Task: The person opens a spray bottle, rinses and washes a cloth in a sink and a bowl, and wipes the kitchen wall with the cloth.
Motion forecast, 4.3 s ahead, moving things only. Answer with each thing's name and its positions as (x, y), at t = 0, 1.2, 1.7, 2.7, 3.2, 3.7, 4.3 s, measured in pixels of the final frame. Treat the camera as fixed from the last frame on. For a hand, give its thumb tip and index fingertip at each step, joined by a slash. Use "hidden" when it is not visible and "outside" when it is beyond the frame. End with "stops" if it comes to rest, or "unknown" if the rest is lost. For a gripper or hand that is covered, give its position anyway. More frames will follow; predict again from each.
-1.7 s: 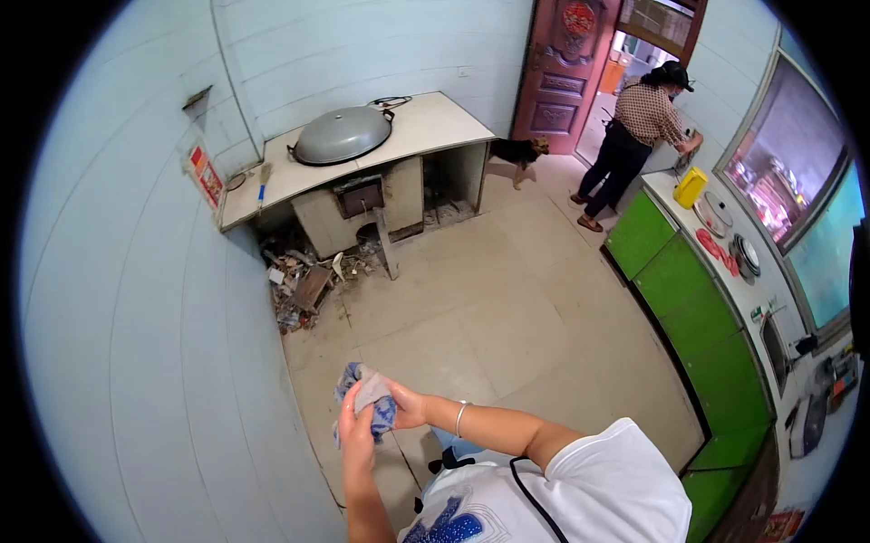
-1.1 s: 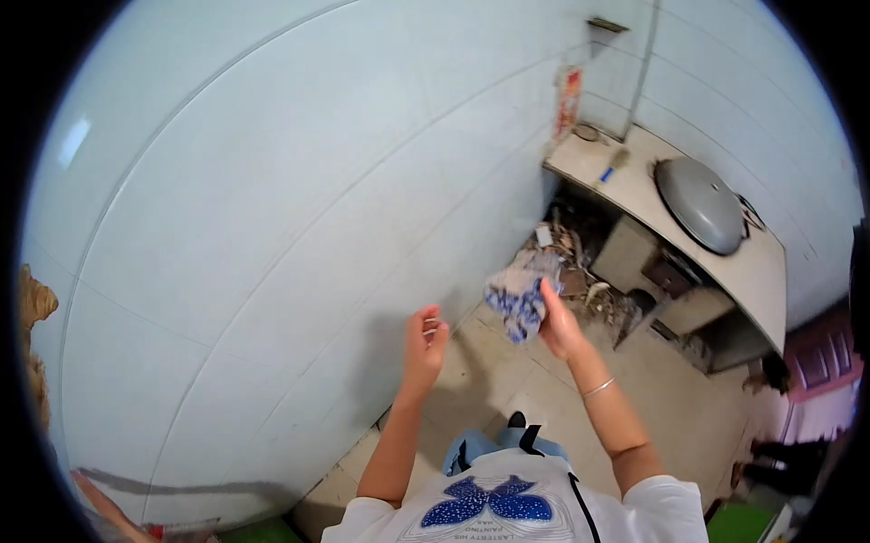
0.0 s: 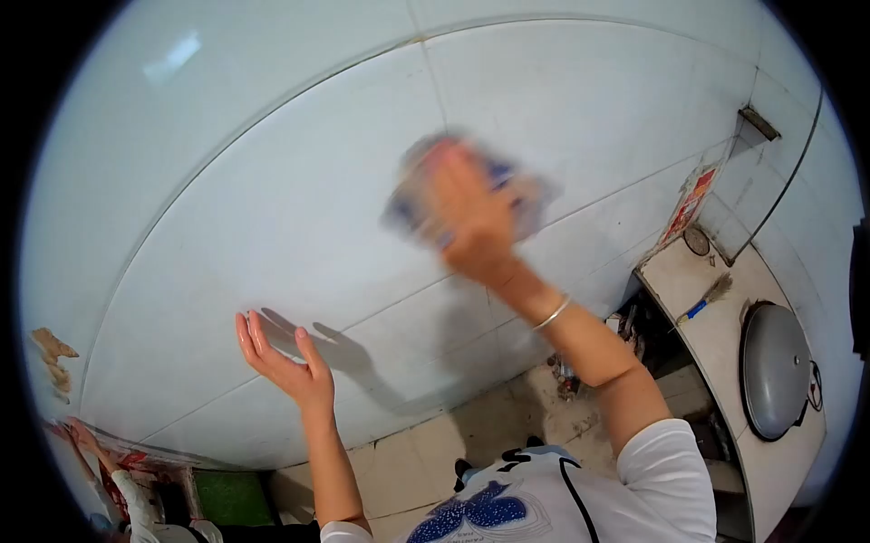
blue and grey patterned cloth: (459, 193) (522, 177) (509, 162) (527, 165) (536, 148) (481, 153) (514, 181)
right hand: (438, 205)/(436, 165) (531, 192)/(504, 149) (533, 183)/(508, 137) (535, 173)/(524, 124) (503, 163)/(516, 115) (481, 178)/(484, 116) (533, 187)/(514, 137)

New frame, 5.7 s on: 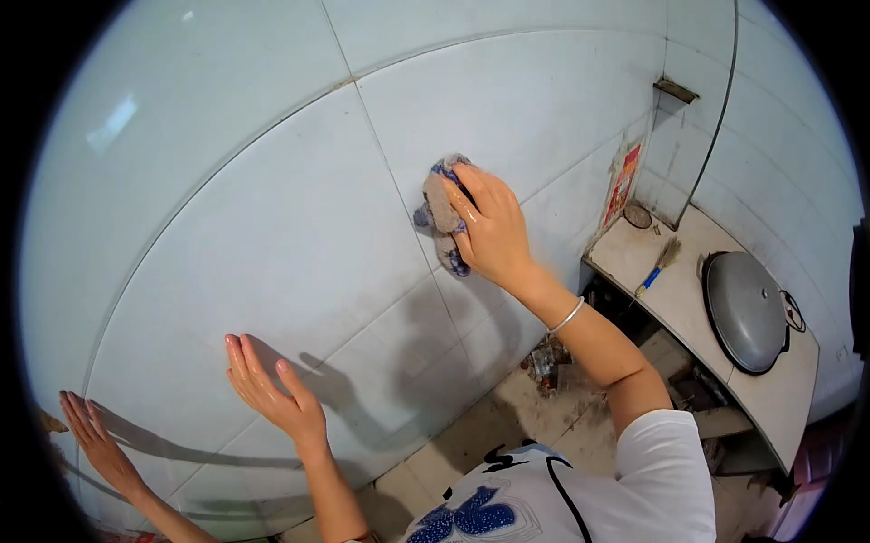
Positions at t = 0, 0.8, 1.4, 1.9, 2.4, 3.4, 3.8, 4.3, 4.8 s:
blue and grey patterned cloth: (444, 210) (426, 208) (410, 261) (354, 201) (319, 184) (359, 164) (357, 166) (369, 191) (365, 154)
right hand: (462, 209)/(445, 169) (434, 217)/(414, 174) (422, 263)/(387, 251) (368, 207)/(332, 169) (346, 188)/(307, 140) (386, 166)/(353, 114) (390, 170)/(353, 119) (393, 184)/(357, 139) (393, 158)/(361, 106)

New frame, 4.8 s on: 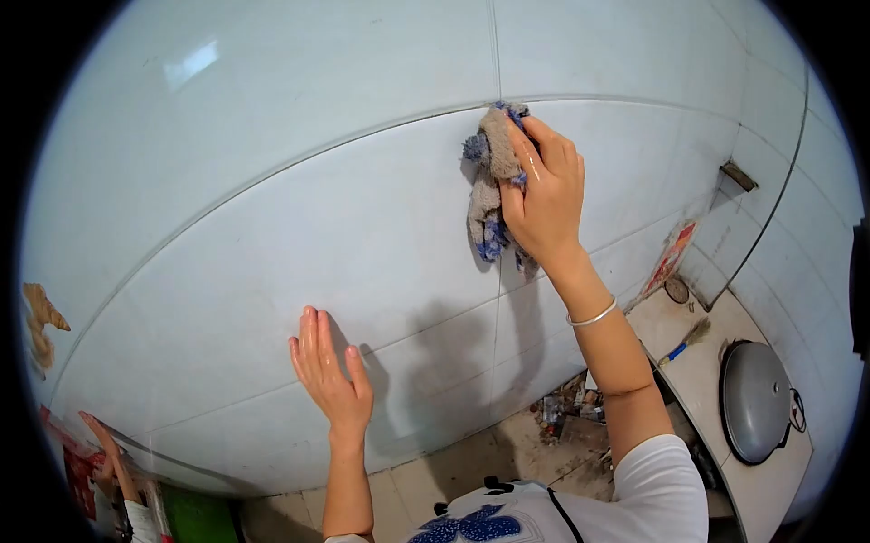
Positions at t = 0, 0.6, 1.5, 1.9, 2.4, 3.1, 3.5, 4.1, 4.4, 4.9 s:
blue and grey patterned cloth: (496, 174) (506, 170) (300, 302) (288, 274) (184, 377) (485, 285) (279, 354) (191, 407) (325, 341) (429, 316)
right hand: (517, 185)/(507, 130) (529, 179)/(517, 128) (296, 319)/(260, 290) (276, 261)/(267, 217) (180, 381)/(157, 372) (475, 275)/(510, 250) (270, 364)/(254, 345) (189, 411)/(174, 405) (317, 342)/(300, 327) (427, 311)/(421, 278)

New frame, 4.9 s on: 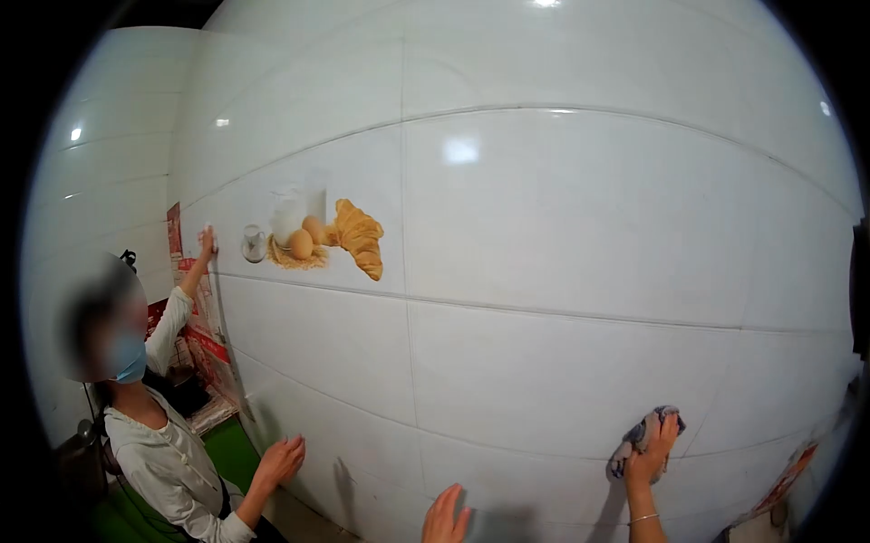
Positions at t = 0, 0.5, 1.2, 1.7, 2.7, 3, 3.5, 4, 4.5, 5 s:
blue and grey patterned cloth: (644, 443) (493, 505) (581, 354) (611, 374) (599, 381) (606, 376) (609, 375) (603, 396) (609, 367) (647, 349)
left hand: (466, 510)/(459, 489) (503, 506)/(488, 486) (604, 390)/(615, 362) (623, 403)/(631, 370) (607, 403)/(620, 369) (615, 397)/(625, 360) (618, 399)/(626, 361) (613, 411)/(618, 373) (622, 395)/(628, 356) (664, 369)/(677, 334)
right hand: (642, 440)/(655, 415) (511, 501)/(505, 486) outside outside outside outside outside outside outside outside

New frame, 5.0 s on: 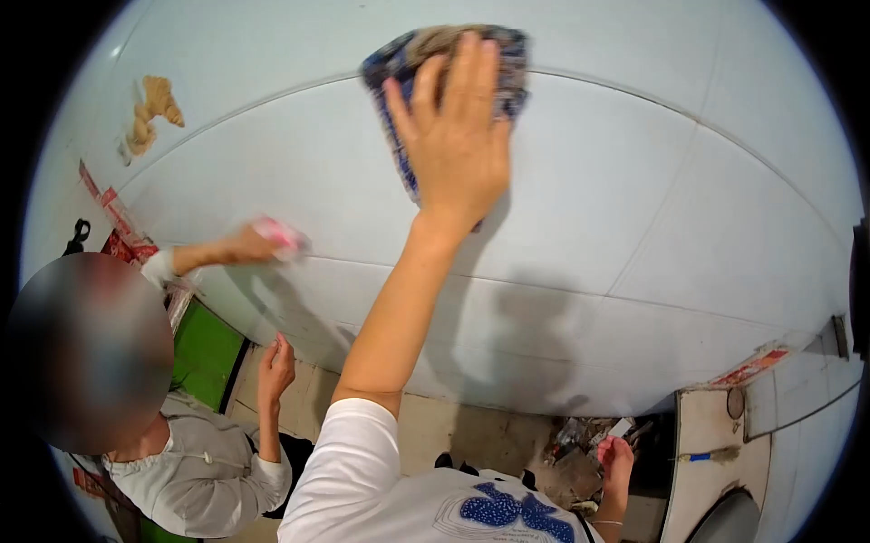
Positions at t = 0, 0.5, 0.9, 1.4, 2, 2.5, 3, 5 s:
blue and grey patterned cloth: (443, 90) (599, 210) (686, 298) (659, 405) (621, 297) (759, 345) (759, 359) hidden
left hand: (499, 125)/(504, 61) (608, 240)/(633, 216) (675, 305)/(698, 307) (656, 393)/(661, 379) (576, 334)/(577, 314) (545, 394)/(547, 374) (469, 424)/(437, 391) (479, 450)/(433, 405)
right hand: (619, 434)/(609, 436) (647, 459)/(638, 459) (655, 465)/(647, 463) (660, 410)/(667, 389) (606, 311)/(613, 289) (753, 326)/(775, 319) (735, 356)/(772, 336) unknown

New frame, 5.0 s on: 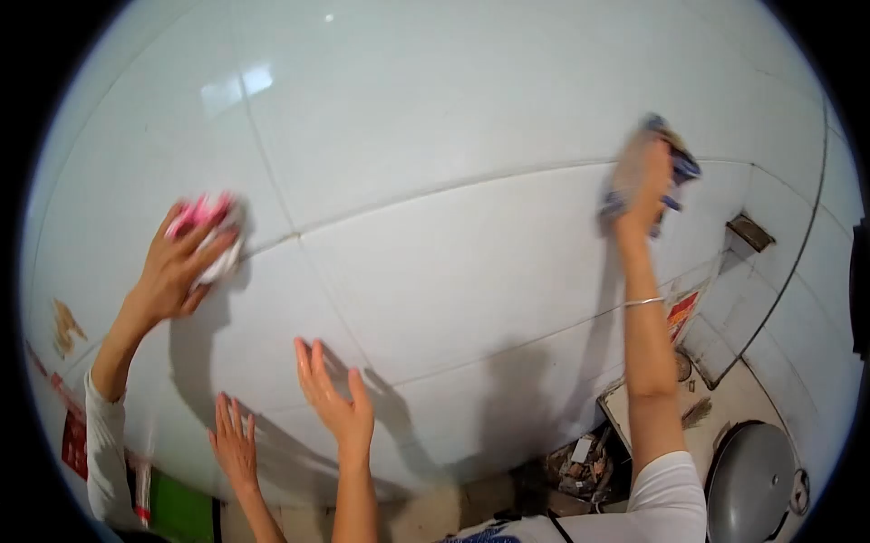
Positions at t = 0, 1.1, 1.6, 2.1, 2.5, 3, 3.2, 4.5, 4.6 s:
blue and grey patterned cloth: (650, 171) (569, 31) (426, 2) (655, 143) (466, 166) (595, 234) (503, 308) (555, 256) (559, 226)
right hand: (644, 153)/(652, 134) (513, 16)/outside outside (639, 123)/(654, 104) (465, 195)/(442, 150) (571, 234)/(579, 203) (515, 347)/(486, 326) (553, 257)/(547, 222) (556, 231)/(550, 193)

